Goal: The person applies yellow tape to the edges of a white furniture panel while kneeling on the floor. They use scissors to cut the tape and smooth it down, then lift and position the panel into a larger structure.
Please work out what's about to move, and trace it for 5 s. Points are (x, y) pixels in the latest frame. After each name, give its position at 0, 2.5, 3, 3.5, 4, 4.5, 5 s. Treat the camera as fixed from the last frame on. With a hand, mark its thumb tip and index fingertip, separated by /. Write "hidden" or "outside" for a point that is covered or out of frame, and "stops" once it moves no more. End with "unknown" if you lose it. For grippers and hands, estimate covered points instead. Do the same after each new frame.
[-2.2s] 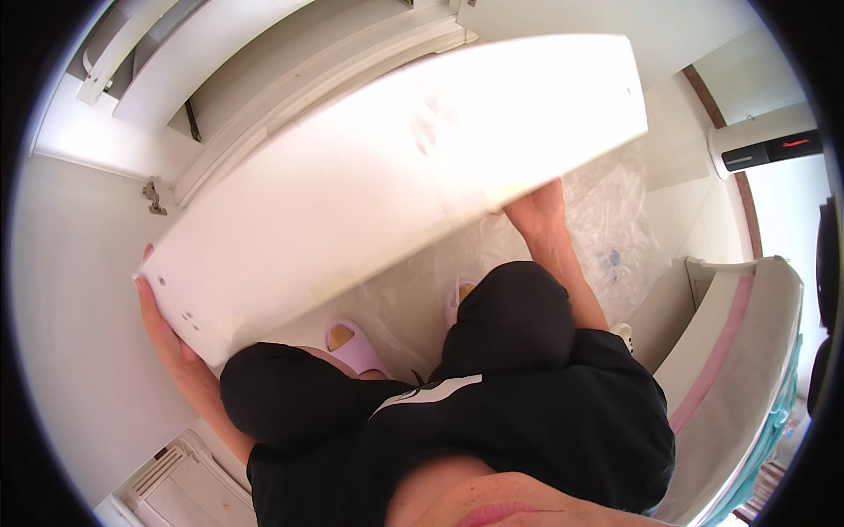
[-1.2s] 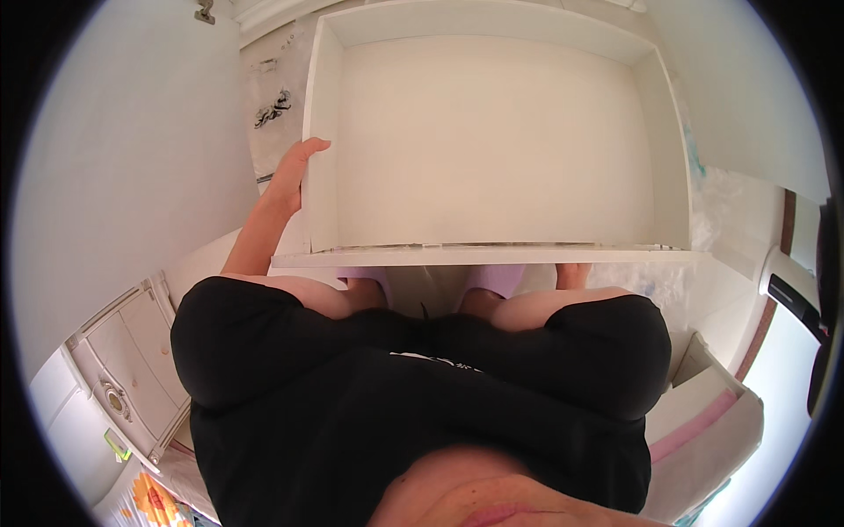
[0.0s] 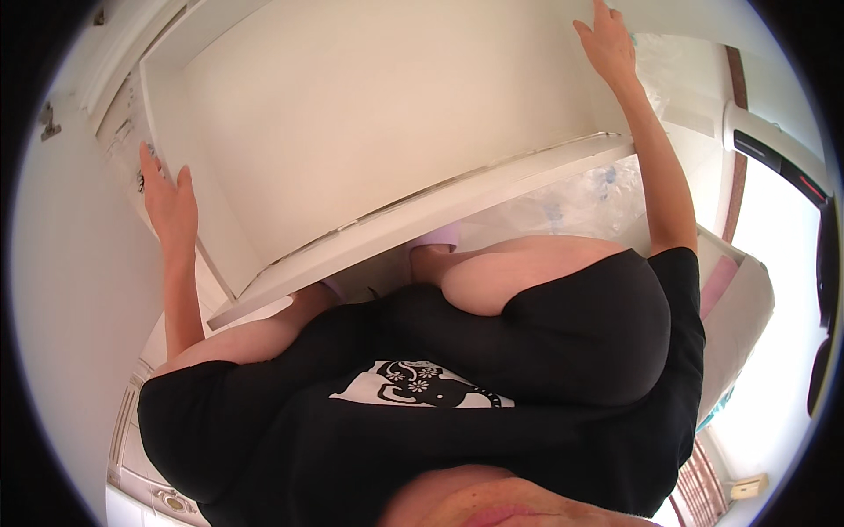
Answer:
white wooden drawer: (382, 112) hidden (412, 121) (405, 123) (404, 125) (390, 89) (380, 71)
right hand: (574, 23)/outside (634, 176)/(643, 167) (632, 151)/(616, 131) (640, 154)/(619, 129) (642, 165)/(621, 139) (631, 126)/(612, 101) (584, 119)/(577, 118)

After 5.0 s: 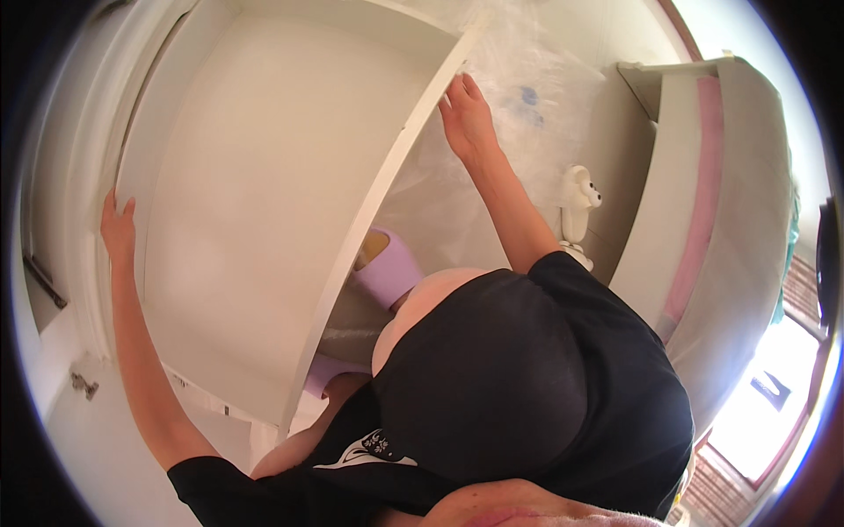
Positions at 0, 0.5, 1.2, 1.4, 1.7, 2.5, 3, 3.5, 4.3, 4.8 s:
white wooden drawer: (264, 191) (303, 212) (257, 176) (245, 201) (277, 202) (227, 298) (233, 301) (237, 303) (258, 290) (260, 288)
left hand: (128, 197)/(113, 186) (123, 233)/(102, 215) (117, 245)/(102, 232) (112, 250)/(96, 241) (118, 222)/(98, 210) (196, 356)/(150, 357) (211, 370)/(190, 366) (211, 373)/(186, 367) (275, 389)/(292, 366) (267, 394)/(284, 374)
right hand: (452, 78)/(456, 75) (508, 59)/(516, 42) (459, 91)/(497, 67) (450, 79)/(493, 51) (477, 87)/(516, 54) (340, 270)/(319, 284) (342, 302)/(315, 295) (350, 281)/(308, 303) (357, 291)/(302, 312) (369, 243)/(314, 277)

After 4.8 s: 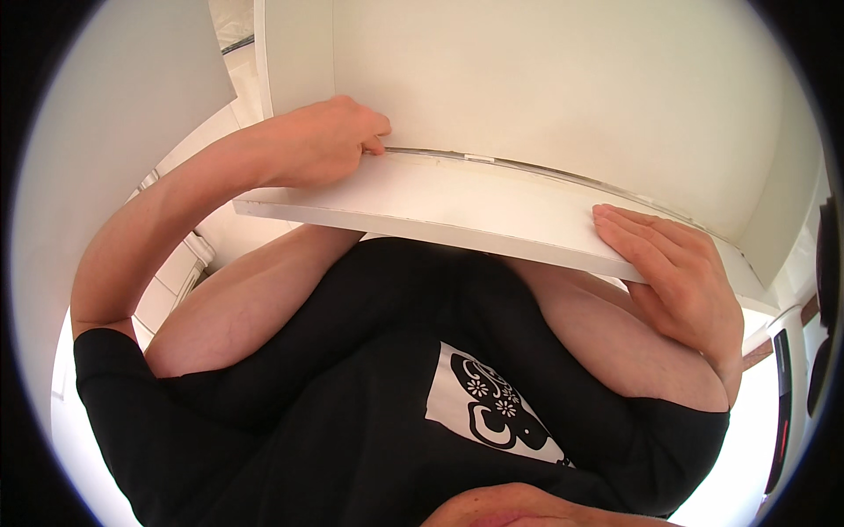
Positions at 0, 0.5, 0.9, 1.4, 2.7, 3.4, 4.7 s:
white wooden drawer: (534, 105) (540, 107) (560, 115) (572, 123) (600, 93) outside (585, 15)
left hand: (339, 140)/(372, 139) (371, 152)/(391, 158) (455, 161)/(446, 169) (542, 176)/(569, 184) (556, 214)/(601, 189) (604, 109)/(612, 88) (586, 105)/(600, 89)
right hand: (642, 266)/(613, 224) (629, 267)/(613, 226) (624, 268)/(612, 232) (698, 217)/(681, 199) (683, 238)/(674, 228) (617, 148)/(621, 145) (668, 280)/(696, 278)

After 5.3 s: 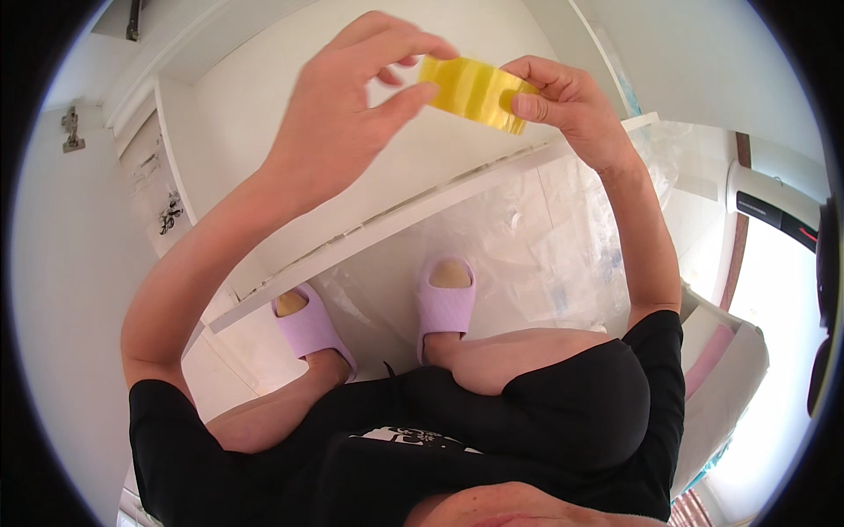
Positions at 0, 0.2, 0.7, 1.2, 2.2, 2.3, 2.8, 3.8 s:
yellow tape roll: (475, 95) (469, 106) (440, 105) (399, 82) (340, 79) (335, 83) (327, 107) (327, 129)
left hand: (426, 83)/(443, 58) (440, 98)/(456, 74) (432, 89)/(432, 92) (383, 59)/(358, 79) (319, 61)/(322, 72) (318, 65)/(319, 77) (297, 89)/(310, 95) (290, 128)/(309, 115)
right hand: (503, 99)/(491, 90) (487, 111)/(475, 97) (494, 70)/(468, 90) outside/(440, 52) (317, 32)/(355, 64) (315, 37)/(344, 67) (321, 64)/(332, 88) (330, 104)/(340, 104)

